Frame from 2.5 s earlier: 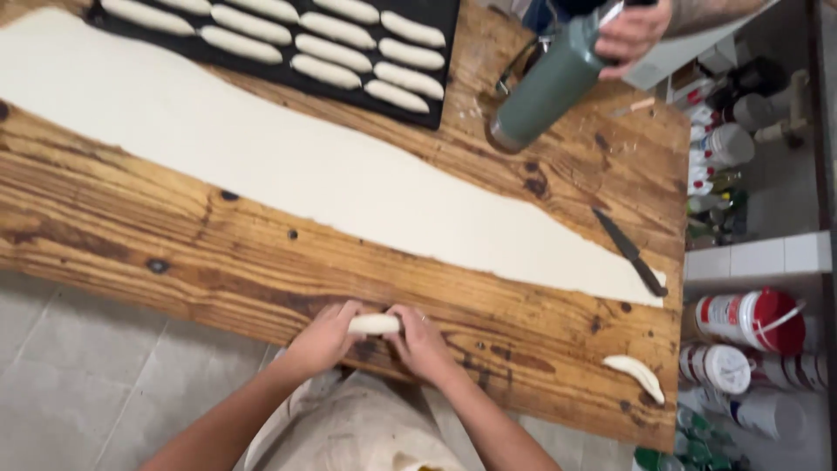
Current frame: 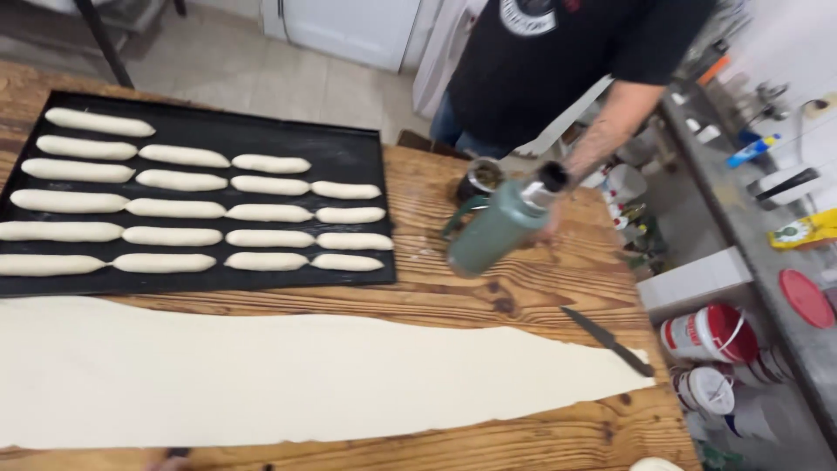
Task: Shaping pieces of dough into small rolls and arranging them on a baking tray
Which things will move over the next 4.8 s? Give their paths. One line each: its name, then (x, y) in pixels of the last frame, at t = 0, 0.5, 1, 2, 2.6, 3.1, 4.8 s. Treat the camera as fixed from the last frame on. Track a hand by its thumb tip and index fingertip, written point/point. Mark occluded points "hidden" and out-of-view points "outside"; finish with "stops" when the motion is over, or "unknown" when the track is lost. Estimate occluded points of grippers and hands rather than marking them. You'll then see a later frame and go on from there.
tapered piece of dough: (655, 464) (655, 464) (655, 464) outside outside outside outside
left hand: (147, 460)/(127, 439) outside outside outside outside/(468, 451) outside unknown

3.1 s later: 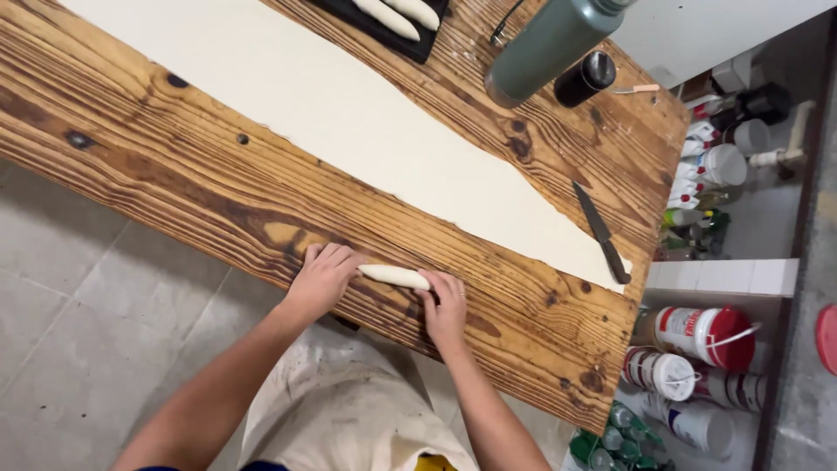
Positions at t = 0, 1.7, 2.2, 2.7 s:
tapered piece of dough: (394, 276) (85, 221) outside outside
right hand: (416, 291)/(421, 271) (86, 185)/(92, 217) outside outside

